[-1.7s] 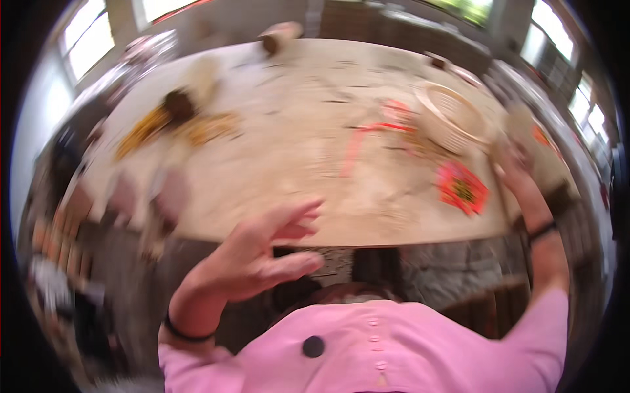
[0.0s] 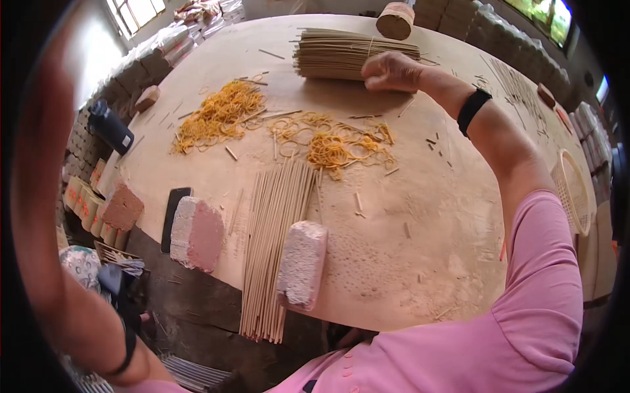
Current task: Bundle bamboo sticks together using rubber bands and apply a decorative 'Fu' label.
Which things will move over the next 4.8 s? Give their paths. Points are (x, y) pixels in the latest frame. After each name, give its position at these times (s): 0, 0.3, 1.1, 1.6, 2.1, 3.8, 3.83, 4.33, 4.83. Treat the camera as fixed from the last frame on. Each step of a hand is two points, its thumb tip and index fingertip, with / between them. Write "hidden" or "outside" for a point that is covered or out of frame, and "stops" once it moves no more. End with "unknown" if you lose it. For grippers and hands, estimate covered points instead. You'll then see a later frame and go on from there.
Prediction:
large rubber-banded bundle of bamboo sticks: (354, 56) (378, 61) (373, 60) (424, 98) (476, 173) (565, 290) (569, 288) (558, 259) (564, 262)
right hand: (378, 88)/(377, 79) (384, 54)/(395, 25) (397, 72)/(386, 49) (457, 128)/(450, 108) (487, 112)/(486, 111) (536, 339)/(586, 241) (535, 345)/(586, 243) (523, 322)/(578, 237) (547, 324)/(569, 240)

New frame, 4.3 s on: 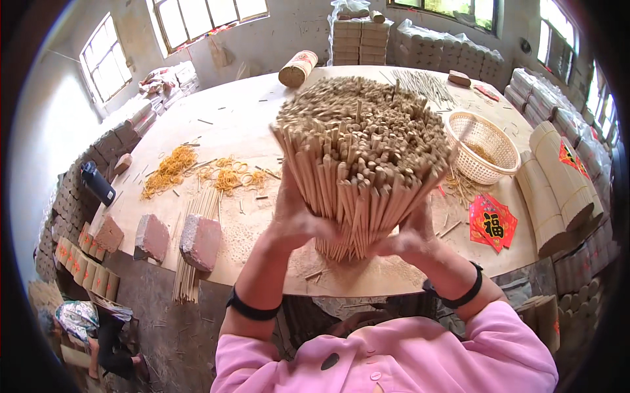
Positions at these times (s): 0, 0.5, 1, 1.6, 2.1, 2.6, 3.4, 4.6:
large rubber-banded bundle of bamboo sticks: (360, 175) (380, 176) (380, 181) (366, 190) (366, 249) (367, 261) stops
left hand: (332, 246)/(289, 133) (358, 244)/(324, 138) (344, 186)/(304, 116) (378, 239)/(335, 160) (322, 202)/(342, 197) (324, 321)/(313, 316) (341, 340)/(340, 339) unknown
right hand: (371, 251)/(405, 152) (392, 240)/(394, 161) (427, 252)/(445, 225) (412, 195)/(382, 178) (417, 200)/(381, 210) (425, 304)/(446, 286) (396, 332)/(393, 314) (401, 324)/(401, 311)

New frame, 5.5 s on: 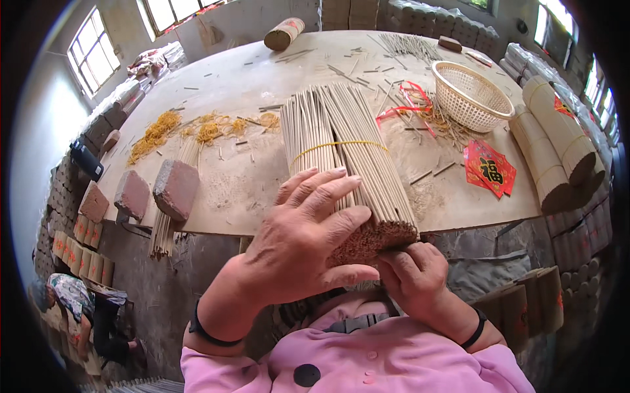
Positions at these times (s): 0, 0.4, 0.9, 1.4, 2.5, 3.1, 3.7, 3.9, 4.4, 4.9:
large rubber-banded bundle of bamboo sticks: (346, 172) (339, 183) (335, 170) (331, 153) (345, 159) (337, 149) (348, 152) (353, 168) (348, 159) (349, 178)
left hand: (372, 269)/(361, 213) (344, 244)/(324, 183) (290, 223)/(273, 191) (322, 265)/(348, 164) (283, 142)/(313, 150) (289, 142)/(325, 145) (319, 148)/(337, 150) (303, 147)/(319, 154) (319, 146)/(330, 142) (289, 163)/(293, 160)
right hand: (386, 264)/(387, 257) (392, 262)/(391, 256) (440, 276)/(453, 237) (380, 245)/(366, 186) (389, 118)/(391, 120) (365, 119)/(354, 138) (369, 124)/(360, 138) (380, 135)/(379, 144) (371, 114)/(355, 139) (383, 117)/(377, 140)

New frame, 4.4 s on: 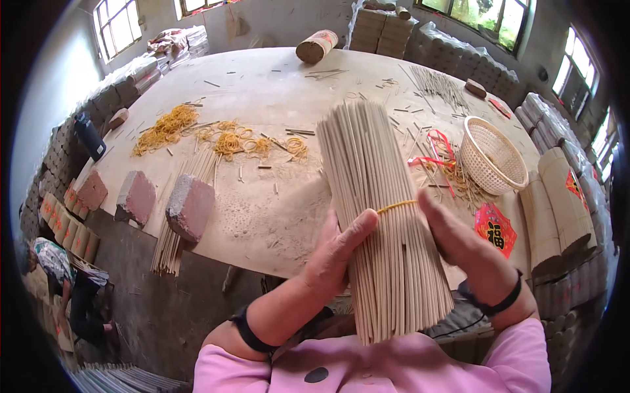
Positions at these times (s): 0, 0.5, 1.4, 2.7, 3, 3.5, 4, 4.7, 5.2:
large rubber-banded bundle of bamboo sticks: (382, 218) (377, 233) (321, 223) (344, 176) (397, 129) (406, 157) (385, 154) (378, 156) (354, 160)
left hand: (370, 217)/(368, 197) (330, 218)/(325, 204) (269, 223)/(321, 220) (246, 236)/(296, 175) (312, 165)/(321, 98) (379, 223)/(323, 118) (386, 212)/(233, 132) (353, 156)/(247, 86) (375, 256)/(342, 176)
right hand: (419, 188)/(390, 195) (425, 186)/(408, 197) (361, 215)/(365, 202) (452, 129)/(370, 147) (503, 130)/(425, 103) (470, 121)/(398, 116) (461, 104)/(409, 102) (484, 95)/(414, 90) (462, 162)/(408, 153)

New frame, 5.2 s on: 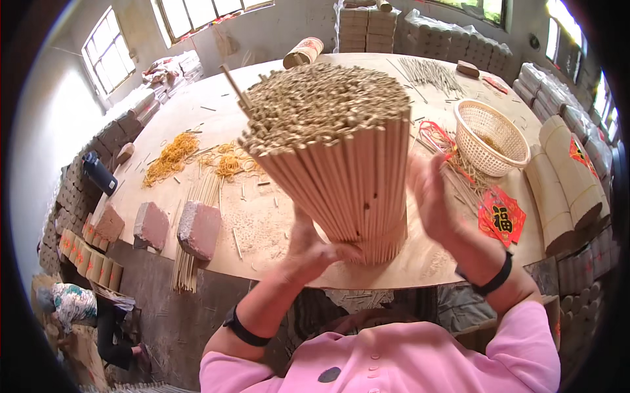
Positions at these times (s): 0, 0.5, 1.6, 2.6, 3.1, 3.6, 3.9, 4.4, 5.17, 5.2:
large rubber-banded bundle of bamboo sticks: (340, 167) (377, 162) (396, 167) (396, 167) (396, 167) (396, 167) (370, 166) (375, 166) (387, 156) (385, 155)
left hand: (368, 257)/(333, 183) (373, 227)/(336, 119) (325, 284)/(315, 263) (346, 264)/(284, 201) (357, 64)/(375, 28) (476, 52)/outside (432, 101)/(383, 49) (309, 199)/(239, 95) (377, 214)/(304, 146) (377, 213)/(305, 147)
right hand: (447, 152)/(397, 150) (470, 133)/(390, 114) (404, 290)/(420, 251) (408, 304)/(425, 270) (430, 255)/(438, 235) (419, 254)/(427, 236) (417, 259)/(427, 239) (415, 258)/(441, 212) (383, 226)/(430, 179) (383, 228)/(432, 180)

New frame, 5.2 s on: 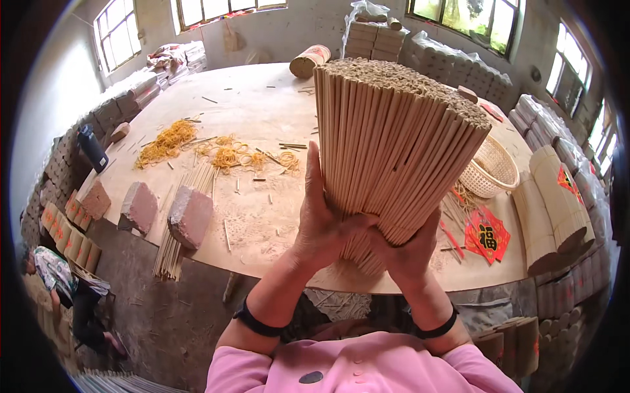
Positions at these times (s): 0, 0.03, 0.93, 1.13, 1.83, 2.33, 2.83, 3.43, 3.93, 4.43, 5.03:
large rubber-banded bundle of bamboo sticks: (386, 162) (384, 160) (384, 154) (370, 155) (381, 164) (380, 172) (393, 173) (390, 170) (386, 163) (373, 154) (406, 177)
left hand: (370, 217)/(307, 146) (370, 216)/(307, 147) (372, 222)/(310, 159) (383, 260)/(296, 167) (361, 244)/(329, 152) (315, 177)/(319, 154) (367, 264)/(305, 153) (382, 233)/(302, 165) (371, 242)/(296, 164) (341, 231)/(316, 149) (395, 231)/(329, 122)
right hand: (373, 230)/(421, 189) (373, 232)/(422, 190) (363, 236)/(407, 215) (393, 251)/(438, 203) (451, 141)/(388, 130) (465, 215)/(411, 135) (391, 265)/(405, 189) (368, 248)/(431, 193) (364, 248)/(405, 218) (492, 141)/(429, 121) (469, 210)/(430, 169)

